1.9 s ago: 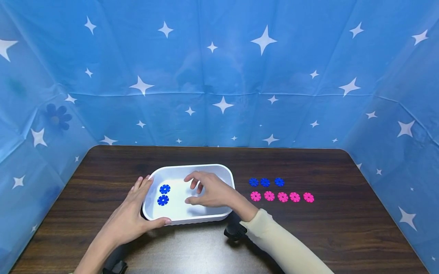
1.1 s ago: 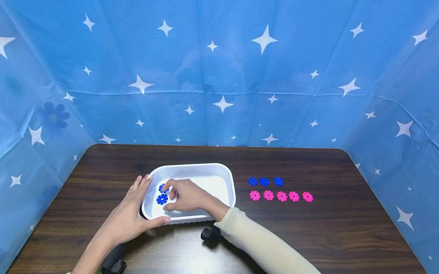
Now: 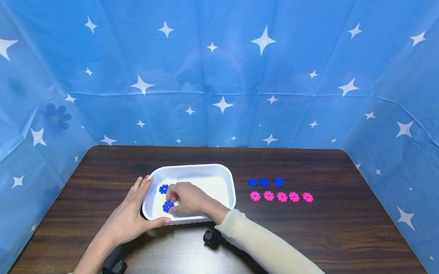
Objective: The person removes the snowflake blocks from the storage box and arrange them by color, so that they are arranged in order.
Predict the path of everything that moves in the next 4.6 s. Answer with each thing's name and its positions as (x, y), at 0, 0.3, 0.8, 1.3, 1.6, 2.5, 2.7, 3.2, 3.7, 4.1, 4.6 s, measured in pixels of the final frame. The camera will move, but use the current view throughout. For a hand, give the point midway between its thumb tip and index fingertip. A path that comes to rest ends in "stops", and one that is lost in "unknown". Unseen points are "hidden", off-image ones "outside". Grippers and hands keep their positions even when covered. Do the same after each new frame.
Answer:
blue snowflake block: (168, 206) (171, 205) (183, 203) (193, 198) (203, 191) (237, 176) (245, 175) (267, 176) (285, 177) (290, 180) (290, 182)
right hand: (169, 201) (173, 197) (184, 195) (193, 192) (202, 185) (233, 172) (241, 171) (260, 172) (277, 172) (283, 175) (283, 175)

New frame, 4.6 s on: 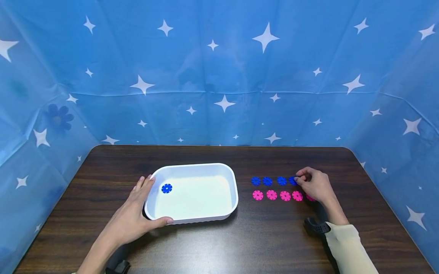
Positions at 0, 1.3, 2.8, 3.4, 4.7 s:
blue snowflake block: (167, 189) (167, 189) (167, 189) (167, 189) (172, 198)
right hand: (286, 174) (253, 176) (188, 184) (171, 188) (172, 194)

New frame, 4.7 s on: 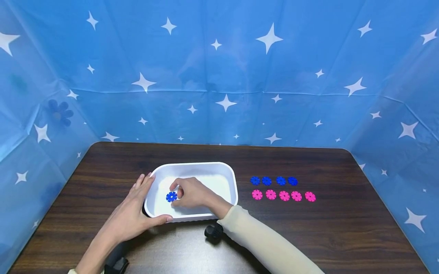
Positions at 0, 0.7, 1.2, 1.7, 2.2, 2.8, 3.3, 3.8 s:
blue snowflake block: (171, 196) (172, 201) (178, 202) (191, 196) (209, 190) (233, 182) (261, 176) (283, 174)
right hand: (171, 192) (175, 195) (180, 194) (193, 190) (209, 184) (231, 177) (256, 171) (277, 169)

